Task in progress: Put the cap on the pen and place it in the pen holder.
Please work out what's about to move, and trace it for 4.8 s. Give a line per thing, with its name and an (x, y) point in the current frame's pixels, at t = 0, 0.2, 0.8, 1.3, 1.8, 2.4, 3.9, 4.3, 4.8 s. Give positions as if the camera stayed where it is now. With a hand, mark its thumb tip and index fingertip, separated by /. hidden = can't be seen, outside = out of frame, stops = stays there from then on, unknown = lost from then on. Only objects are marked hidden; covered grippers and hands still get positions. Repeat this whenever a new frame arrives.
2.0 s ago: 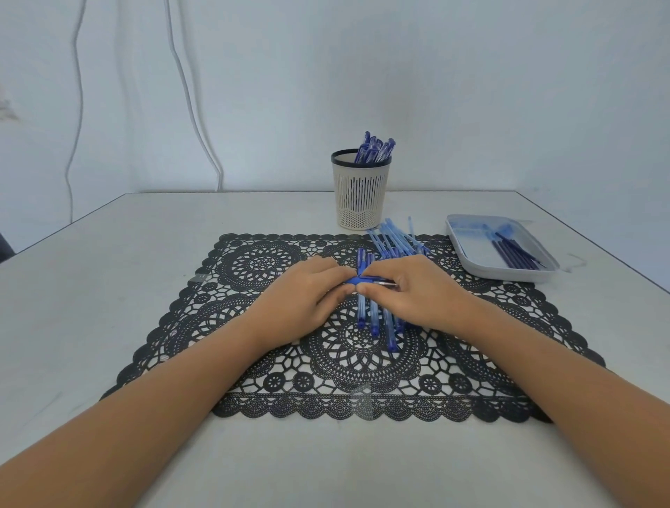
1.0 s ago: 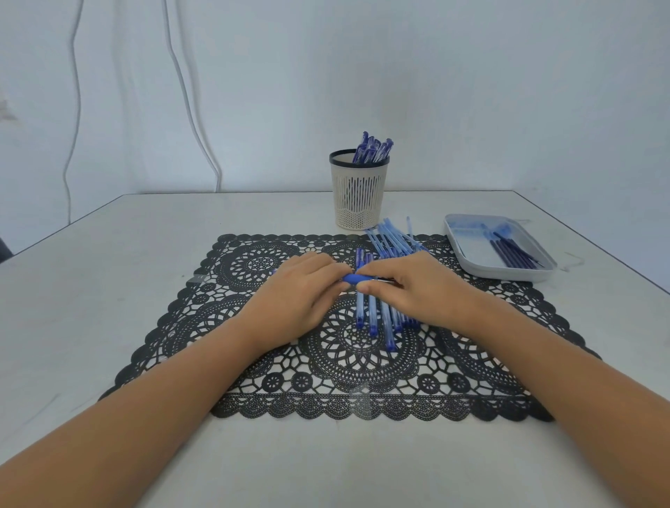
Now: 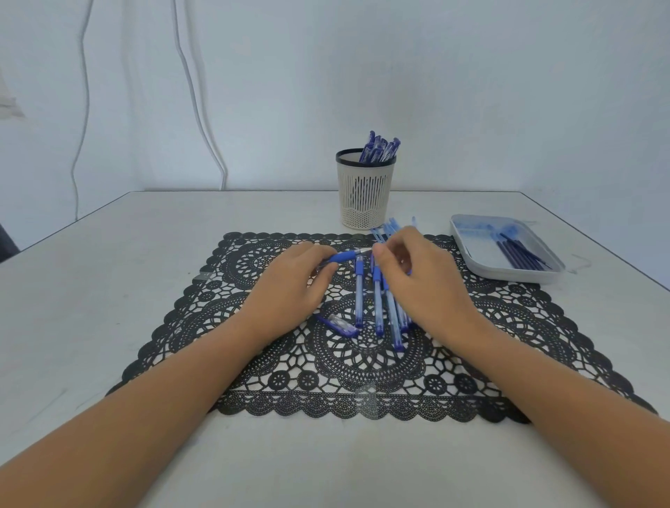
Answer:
blue grip pen: (341, 257) (352, 263) (351, 261) (353, 267) (351, 266) (345, 260) (349, 265) (335, 254) (337, 256)
silver pen tip cone: (364, 250) (373, 261) (372, 255) (373, 265) (371, 261) (383, 252) hidden hidden hidden
pale blue pen refill: hidden hidden hidden hidden hidden (368, 253) (371, 262) (422, 222) (403, 244)
left hand: (334, 263)/(336, 252) (346, 269)/(346, 259) (344, 265)/(349, 257) (347, 271)/(348, 262) (348, 271)/(349, 262) (341, 265)/(344, 255) (349, 271)/(348, 260) (330, 258)/(333, 250) (331, 259)/(335, 254)
right hand: (373, 241)/(379, 257) (375, 242)/(385, 275) (368, 252)/(369, 257) (368, 258)/(370, 266) (366, 255)/(366, 251) (381, 251)/(376, 244) (372, 262)/(364, 252) (470, 210)/(465, 210) (417, 244)/(415, 242)

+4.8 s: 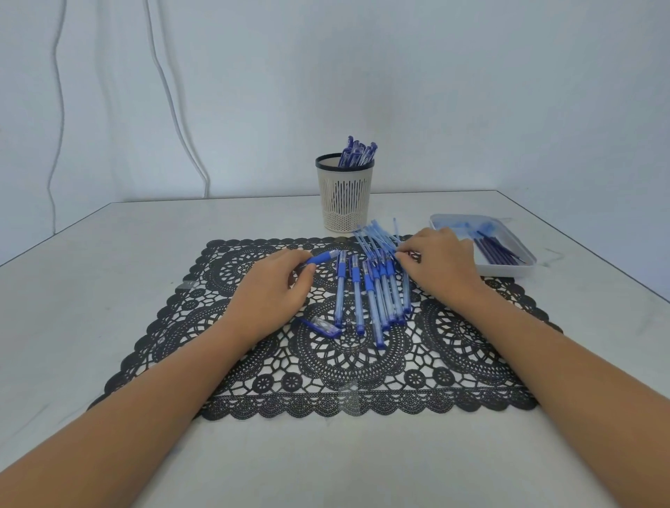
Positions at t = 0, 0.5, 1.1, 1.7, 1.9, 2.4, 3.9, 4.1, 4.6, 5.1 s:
blue grip pen: (318, 259) (319, 259) (319, 259) (320, 260) (320, 260) (317, 256) (330, 270) (328, 268) stops
dark ink refill: hidden hidden hidden hidden (460, 244) (385, 241) (350, 265) (348, 264) (343, 257) (349, 260)
left hand: (313, 263)/(316, 257) (312, 263)/(315, 256) (313, 263)/(316, 255) (314, 265)/(317, 260) (314, 265)/(317, 259) (313, 260)/(319, 252) (328, 275)/(330, 264) (328, 272)/(330, 263) (319, 270)/(321, 259) (323, 269)/(326, 258)
right hand: (396, 245)/(395, 242) (499, 240)/(504, 237) (484, 255)/(490, 252) (478, 256)/(485, 258) (484, 254)/(485, 256) (406, 235)/(390, 232) (357, 265)/(342, 257) (360, 257)/(342, 234) (338, 326)/(333, 324) (362, 259)/(358, 255)

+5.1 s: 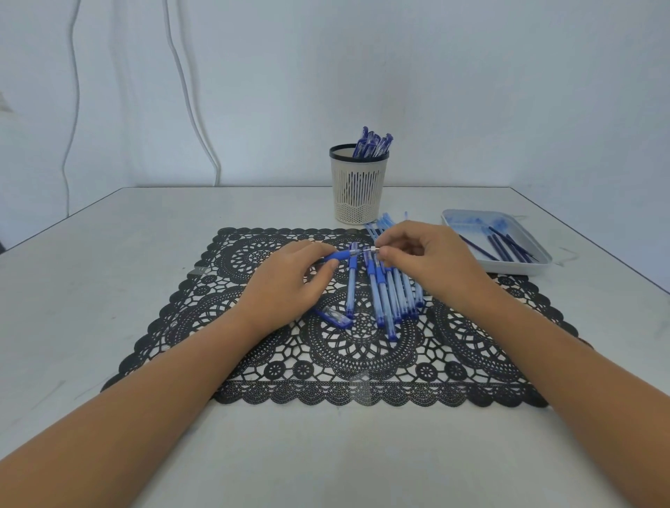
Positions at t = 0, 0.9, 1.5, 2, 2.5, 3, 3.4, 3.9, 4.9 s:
blue grip pen: (338, 256) (347, 262) (348, 262) (350, 260) (325, 244) (329, 248) (337, 258) (346, 264) (308, 114)
clear blue pen cap: (334, 317) (334, 317) (334, 317) (334, 317) (333, 315) (387, 238) (378, 250) (368, 261) (318, 67)
silver pen tip cone: (375, 249) (370, 260) (369, 260) (357, 247) (346, 236) (351, 242) (358, 254) hidden hidden
left hand: (336, 260)/(339, 249) (345, 266)/(346, 257) (345, 267)/(347, 257) (343, 262)/(345, 250) (322, 249)/(323, 236) (325, 254)/(329, 243) (337, 263)/(337, 253) (344, 269)/(345, 259) (315, 97)/(316, 93)
right hand: (376, 250)/(372, 246) (369, 244)/(374, 263) (360, 260)/(363, 255) (364, 256)/(369, 271) (321, 329)/(322, 302) (380, 240)/(375, 243) (375, 249)/(368, 250) (365, 261)/(357, 262) (393, 257)/(390, 242)

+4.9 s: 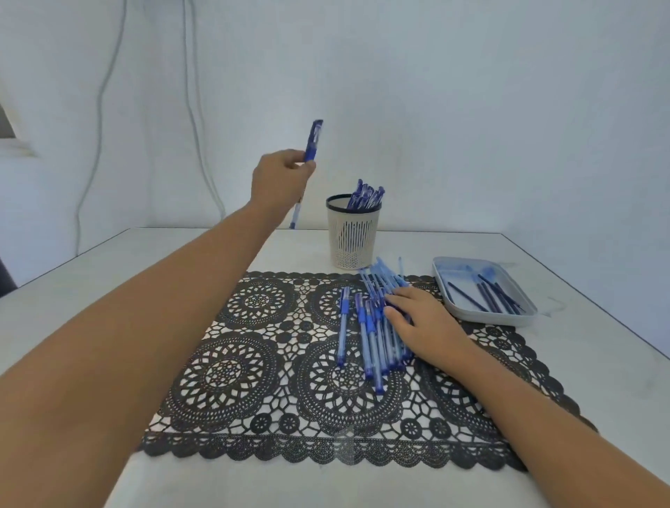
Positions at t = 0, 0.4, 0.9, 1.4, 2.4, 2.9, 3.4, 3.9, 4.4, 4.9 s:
blue grip pen: (306, 173) (336, 165) hidden hidden hidden hidden hidden hidden hidden hidden
clear blue pen cap: (315, 134) (330, 137) hidden hidden hidden hidden hidden hidden hidden hidden
blue grip pen: (343, 327) (343, 327) (343, 327) (327, 334) (346, 317) (347, 322) (345, 318) (317, 289) (338, 304) (340, 307)
clear blue pen cap: (345, 296) (345, 296) (345, 296) (348, 300) hidden hidden hidden (347, 331) (333, 342) (333, 342)
silver pen tip cone: hidden hidden hidden hidden hidden hidden hidden (338, 280) (361, 301) (360, 304)
left hand: (312, 159)/(314, 154) (336, 161)/(339, 162) (328, 208)/(331, 206) (345, 313)/(331, 313) (342, 315)/(336, 314) (341, 318)/(339, 313) (338, 319)/(339, 310) (312, 293)/(311, 284) (330, 309)/(328, 302) (330, 310)/(333, 303)
right hand: (384, 305)/(382, 289) (386, 300)/(381, 286) (387, 301)/(380, 286) (390, 300)/(382, 287) (348, 318)/(353, 318) (347, 324)/(351, 324) (349, 322)/(356, 318) (338, 326)/(339, 313) (365, 276)/(370, 310) (356, 290)/(361, 318)

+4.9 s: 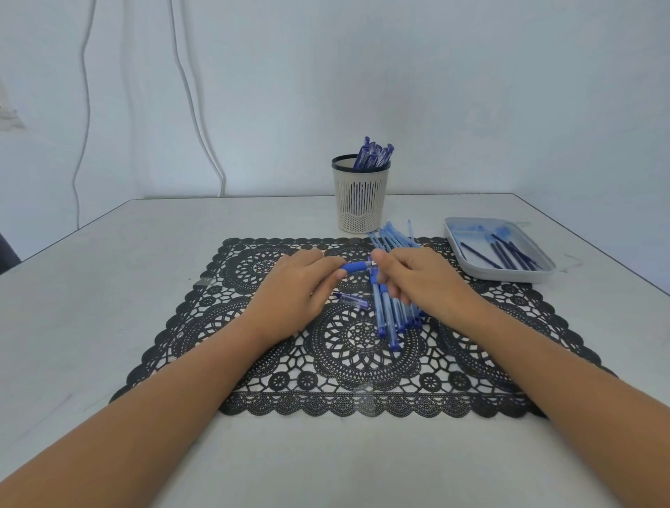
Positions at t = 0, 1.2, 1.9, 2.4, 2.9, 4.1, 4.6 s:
blue grip pen: (353, 267) (349, 265) (341, 257) (351, 267) (339, 259) stops
pale blue pen refill: hidden (369, 261) (363, 252) (376, 265) (417, 233) hidden hidden
left hand: (342, 271)/(344, 265) (340, 267)/(341, 261) (334, 262)/(334, 256) (344, 271)/(344, 265) (334, 262)/(333, 256) stops
right hand: (369, 249)/(374, 278) (380, 258)/(377, 250) (349, 314)/(338, 305) (368, 266)/(363, 255) (460, 221)/(455, 220) (490, 258)/(486, 261) (494, 230)/(487, 231)

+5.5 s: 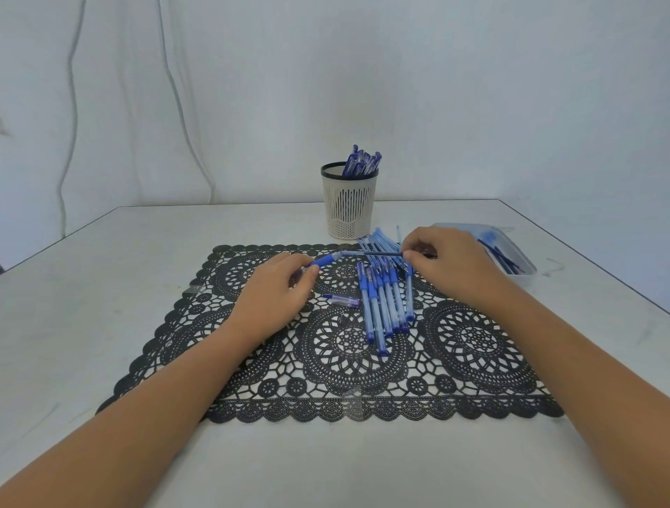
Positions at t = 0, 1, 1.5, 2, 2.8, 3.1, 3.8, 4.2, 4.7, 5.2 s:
blue grip pen: (322, 261) (336, 273) (334, 270) (327, 264) (330, 267) (335, 270) (342, 276) stops
silver pen tip cone: hidden hidden hidden hidden (369, 255) (362, 265) (365, 272) (362, 277) (368, 276) hidden
dark ink refill: (374, 253) (381, 265) (371, 262) (350, 257) (355, 260) (353, 266) hidden hidden hidden hidden
left hand: (315, 264)/(318, 260) (328, 277)/(327, 272) (329, 275)/(330, 267) (323, 268)/(324, 263) (325, 271)/(326, 267) (328, 274)/(331, 269) (334, 279)/(335, 274) stops
right hand: (403, 250)/(397, 253) (402, 255)/(395, 260) (382, 259)/(380, 261) (356, 281)/(358, 280) (373, 251)/(368, 248) (363, 261)/(358, 259) (358, 267)/(361, 269) (358, 269)/(363, 280) (358, 279)/(363, 278) (360, 271)/(365, 283)

